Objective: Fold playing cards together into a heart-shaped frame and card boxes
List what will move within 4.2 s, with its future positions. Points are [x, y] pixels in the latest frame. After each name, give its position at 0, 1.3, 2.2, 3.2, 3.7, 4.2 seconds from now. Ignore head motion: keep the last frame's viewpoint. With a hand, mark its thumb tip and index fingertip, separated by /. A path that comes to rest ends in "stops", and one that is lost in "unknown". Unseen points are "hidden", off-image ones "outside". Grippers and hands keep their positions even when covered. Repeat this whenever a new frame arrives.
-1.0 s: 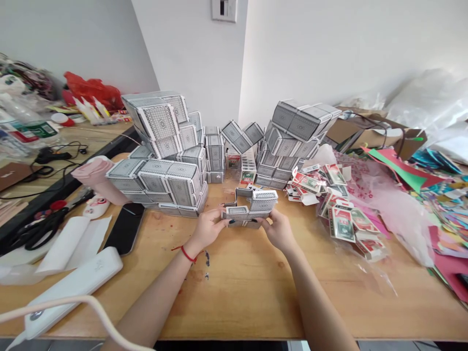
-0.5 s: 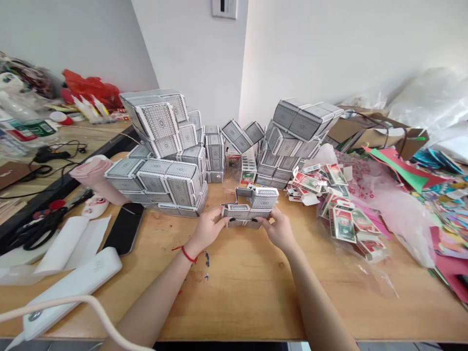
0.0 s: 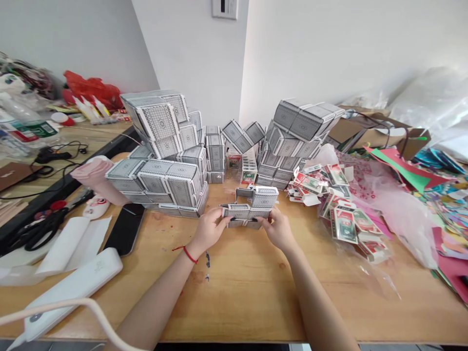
folded playing-card heart frame: [250, 206] [245, 207] [244, 202] [237, 200] [239, 200] [241, 200]
left hand: [230, 217]/[230, 217] [235, 228]/[231, 211] [232, 226]/[234, 210] [229, 225]/[235, 210] [228, 223]/[230, 205] [230, 224]/[234, 210]
right hand: [259, 217]/[263, 221] [257, 214]/[270, 197] [250, 226]/[246, 227] [247, 224]/[243, 217] [247, 225]/[240, 224] [250, 218]/[252, 210]

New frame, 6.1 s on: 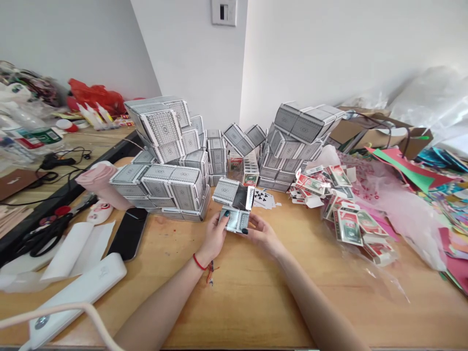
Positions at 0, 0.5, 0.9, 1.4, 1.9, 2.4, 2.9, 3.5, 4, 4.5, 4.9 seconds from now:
left hand: [229, 215]/[230, 216] [230, 216]/[231, 217] [230, 217]/[232, 214] [230, 217]/[233, 216] [231, 217]/[233, 217] [244, 235]/[236, 212] [244, 232]/[235, 213] stops
right hand: [246, 232]/[243, 213] [245, 232]/[242, 214] [246, 230]/[244, 215] [245, 226]/[243, 219] [244, 226]/[244, 220] [247, 222]/[245, 220] [246, 228]/[244, 220] [245, 228]/[239, 223] [244, 227]/[239, 223] [245, 225]/[241, 223] [245, 230]/[240, 223]

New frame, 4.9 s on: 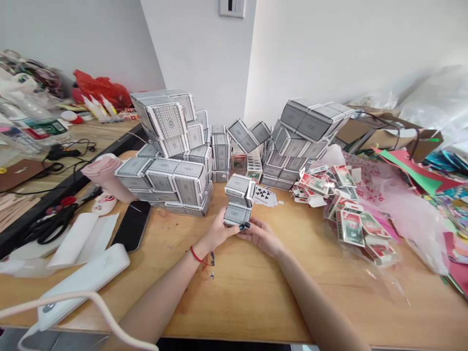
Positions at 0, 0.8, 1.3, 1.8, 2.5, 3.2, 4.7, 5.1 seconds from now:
folded playing-card heart frame: [239, 201] [237, 200] [237, 200] [237, 201] [233, 225] [236, 225] stops
left hand: [243, 227]/[238, 209] [241, 228]/[236, 209] [237, 221]/[237, 207] [239, 223]/[242, 210] [238, 224]/[238, 220] [238, 224]/[239, 216] [237, 219]/[236, 215] [238, 221]/[239, 212]
right hand: [247, 226]/[241, 219] [245, 226]/[241, 220] [245, 225]/[241, 221] [248, 221]/[242, 217] [243, 231]/[256, 202] [250, 230]/[248, 220] [261, 226]/[257, 227] [256, 230]/[251, 223]

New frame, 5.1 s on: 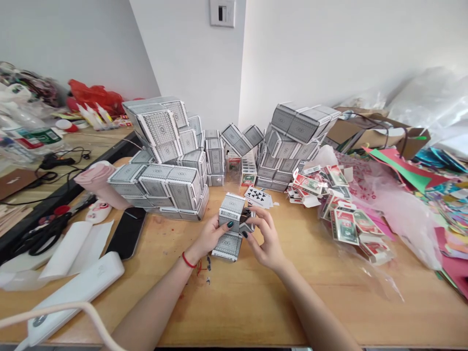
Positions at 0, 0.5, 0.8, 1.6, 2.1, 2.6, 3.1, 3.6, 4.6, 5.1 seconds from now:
left hand: [233, 224]/[234, 215] [229, 221]/[234, 221] [229, 217]/[231, 222] [227, 220]/[223, 202] [224, 222]/[226, 221] [221, 222]/[229, 223] [219, 220]/[222, 220] [221, 222]/[225, 222] [229, 227]/[231, 234] [229, 229]/[232, 237]
right hand: [250, 232]/[246, 226] [250, 232]/[243, 235] [250, 231]/[240, 234] [248, 227]/[238, 228] [237, 230]/[237, 200] [233, 227]/[229, 201] [231, 223]/[228, 199] [233, 226]/[225, 216] [241, 219]/[235, 215] [246, 231]/[244, 232]

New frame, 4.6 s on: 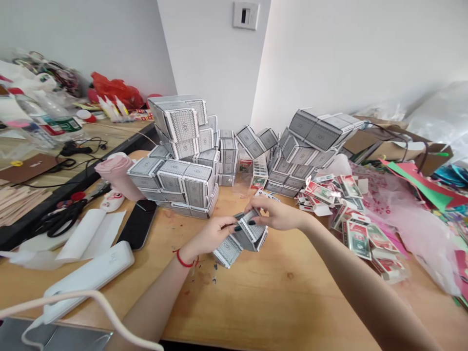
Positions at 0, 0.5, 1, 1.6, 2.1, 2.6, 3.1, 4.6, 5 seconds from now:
folded playing-card heart frame: [241, 235] [235, 224] [236, 227] [237, 228] [237, 230] [237, 231] [239, 232] stops
left hand: [240, 228]/[241, 235] [240, 229]/[242, 238] [244, 230]/[250, 234] [235, 210]/[238, 215] [234, 212]/[236, 217] [234, 213]/[236, 216] [234, 214]/[235, 217] stops
right hand: [252, 221]/[247, 217] [256, 233]/[254, 234] [251, 231]/[250, 229] [249, 235]/[253, 204] [244, 238]/[252, 212] [245, 234]/[254, 213] [249, 229]/[257, 216] [259, 218]/[258, 218] [248, 230]/[255, 209]

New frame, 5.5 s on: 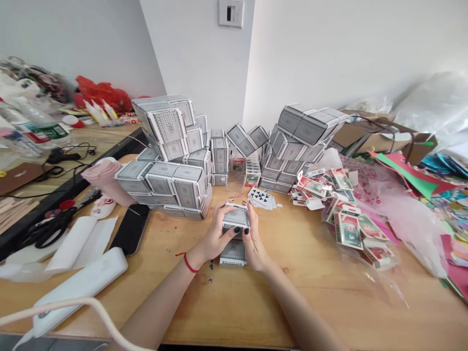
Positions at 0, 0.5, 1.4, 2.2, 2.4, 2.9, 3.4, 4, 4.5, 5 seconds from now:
folded playing-card heart frame: [234, 233] [235, 233] [235, 233] [234, 234] [234, 234] [234, 235] [238, 226] [240, 214] [242, 214] [232, 216]
left hand: [237, 229]/[237, 210] [235, 229]/[233, 219] [236, 229]/[234, 219] [235, 229]/[234, 219] [235, 230]/[234, 220] [235, 230]/[235, 222] [227, 219]/[223, 213] [233, 224]/[221, 196] [237, 229]/[235, 213] [237, 223]/[235, 216]
right hand: [246, 231]/[250, 206] [246, 230]/[248, 203] [251, 225]/[249, 204] [250, 235]/[248, 211] [249, 235]/[249, 212] [248, 229]/[248, 210] [259, 211]/[248, 211] [250, 233]/[257, 201] [255, 220]/[261, 201] [240, 227]/[242, 210]

